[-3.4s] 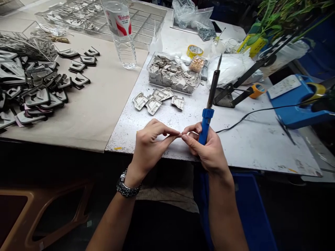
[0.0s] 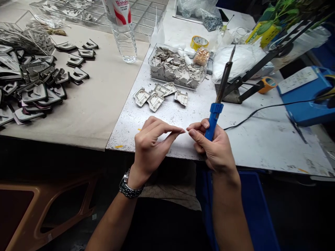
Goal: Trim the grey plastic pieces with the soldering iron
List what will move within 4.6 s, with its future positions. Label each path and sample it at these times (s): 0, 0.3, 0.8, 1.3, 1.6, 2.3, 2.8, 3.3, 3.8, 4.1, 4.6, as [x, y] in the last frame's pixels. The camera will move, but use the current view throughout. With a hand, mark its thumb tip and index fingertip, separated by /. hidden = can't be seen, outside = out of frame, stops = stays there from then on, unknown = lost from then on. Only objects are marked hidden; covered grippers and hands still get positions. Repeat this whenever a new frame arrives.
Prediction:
blue soldering iron: [217, 106] [225, 107] [221, 107] [222, 107] [217, 107] [211, 106] [201, 107] [196, 109] [202, 107] [206, 108] [199, 108]
grey plastic piece: [181, 132] [178, 134] [167, 134] [165, 134] [185, 133] [182, 137] [179, 142] [177, 144] [178, 141] stops
left hand: [181, 129]/[185, 131] [182, 131]/[183, 132] [176, 132]/[169, 131] [175, 133]/[168, 132] [186, 134]/[185, 131] [184, 138]/[180, 138] [184, 145]/[177, 144] [181, 147]/[176, 146] [180, 142]/[177, 145] [182, 143]/[177, 143] [183, 145]/[178, 142]
right hand: [191, 130]/[204, 129] [195, 132]/[209, 131] [193, 129]/[205, 131] [193, 128]/[206, 131] [188, 134]/[203, 132] [182, 138]/[199, 133] [181, 144]/[196, 135] [177, 147]/[193, 136] [177, 141]/[194, 135] [180, 141]/[197, 135] [182, 143]/[194, 135]

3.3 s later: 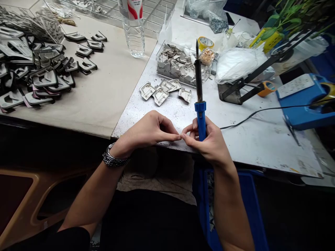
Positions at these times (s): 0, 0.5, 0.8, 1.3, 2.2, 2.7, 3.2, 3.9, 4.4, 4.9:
blue soldering iron: [200, 104] [206, 102] [210, 103] [203, 103] [193, 105] [190, 107] [195, 107] [196, 104] [202, 102] [202, 103]
grey plastic piece: [180, 137] [181, 133] [183, 133] [183, 133] [182, 134] [181, 135] [183, 135] [183, 134] [184, 130] [185, 129]
left hand: [183, 139]/[178, 138] [183, 135]/[180, 138] [185, 136]/[179, 136] [186, 137]/[181, 135] [186, 136]/[180, 137] [182, 136]/[180, 136] [183, 136]/[181, 136] [185, 136]/[181, 136] [188, 132]/[182, 133] [186, 129]/[181, 131]
right hand: [180, 138]/[196, 130] [180, 133]/[197, 129] [183, 133]/[199, 129] [185, 134]/[196, 129] [182, 133]/[189, 131] [179, 133]/[187, 132] [182, 131]/[191, 133] [182, 132]/[192, 128] stops

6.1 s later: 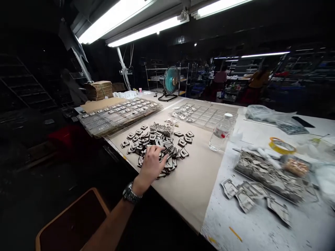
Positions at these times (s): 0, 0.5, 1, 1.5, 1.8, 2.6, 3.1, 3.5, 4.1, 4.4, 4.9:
blue soldering iron: hidden hidden hidden outside [306, 148] [285, 143] outside [333, 186] [329, 187] [322, 186] [326, 188]
grey plastic frame piece: hidden [164, 149] [166, 142] [258, 172] [252, 179] [242, 167] [272, 190] [277, 198] [273, 196] stops
grey plastic insert plate: hidden hidden hidden hidden hidden hidden [289, 193] [287, 198] [278, 195] [274, 194] [277, 195]
left hand: [167, 154]/[166, 149] [166, 149]/[167, 151] [167, 141]/[166, 142] [260, 176]/[260, 172] [255, 181]/[253, 180] [256, 170]/[251, 168] [294, 192]/[277, 185] [286, 193]/[279, 190] [284, 192]/[279, 192] [281, 190]/[278, 191] [283, 190]/[279, 195]

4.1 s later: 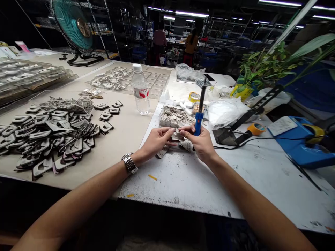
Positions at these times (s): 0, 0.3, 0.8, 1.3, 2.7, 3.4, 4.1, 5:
blue soldering iron: [200, 114] [197, 115] [199, 116] [197, 116] [198, 119] [199, 128] [171, 171] [170, 172]
grey plastic frame piece: [175, 136] [174, 136] [174, 136] [174, 137] [174, 132] [157, 143] [136, 155] [140, 158]
grey plastic insert plate: [177, 134] [176, 133] [177, 134] [177, 135] [175, 132] [158, 143] [137, 155] [141, 158]
left hand: [179, 129]/[181, 131] [178, 129]/[180, 131] [178, 128]/[180, 133] [178, 129]/[181, 133] [179, 133]/[179, 128] [160, 143]/[157, 153] [139, 155]/[138, 162] [142, 158]/[142, 167]
right hand: [180, 131]/[193, 132] [179, 131]/[192, 133] [180, 130]/[193, 132] [180, 132]/[192, 133] [179, 131]/[190, 136] [185, 142]/[193, 148] [180, 182]/[176, 168] [180, 181]/[175, 167]

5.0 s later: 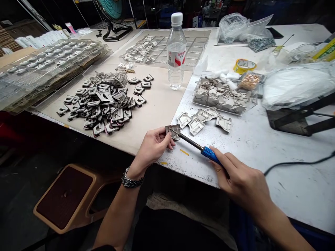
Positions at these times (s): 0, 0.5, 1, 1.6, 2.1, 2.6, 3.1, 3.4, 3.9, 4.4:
left hand: [176, 132]/[175, 141] [176, 130]/[174, 138] [176, 129]/[174, 138] [175, 128]/[174, 137] [172, 129]/[174, 134] [172, 130]/[174, 136] [173, 130]/[173, 137] [172, 129]/[171, 139] [172, 129]/[172, 139] [172, 130]/[172, 136]

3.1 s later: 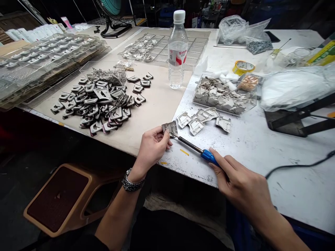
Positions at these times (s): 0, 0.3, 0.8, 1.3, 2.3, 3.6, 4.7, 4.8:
blue soldering iron: [204, 153] [204, 154] [204, 154] [203, 154] [273, 99] [293, 89] [231, 65] [240, 59]
grey plastic frame piece: hidden hidden hidden hidden hidden [174, 90] [196, 91] [193, 90]
left hand: [173, 129]/[173, 137] [173, 129]/[172, 138] [173, 129]/[172, 138] [172, 129]/[173, 135] [165, 97]/[166, 98] [177, 94]/[176, 85] [208, 84]/[207, 85] [206, 82]/[206, 87]
right hand: [215, 163]/[212, 148] [215, 165]/[211, 148] [216, 164]/[211, 147] [214, 164]/[210, 148] [268, 111]/[253, 109] [293, 96]/[270, 97] [223, 88]/[233, 82] [230, 84]/[241, 80]

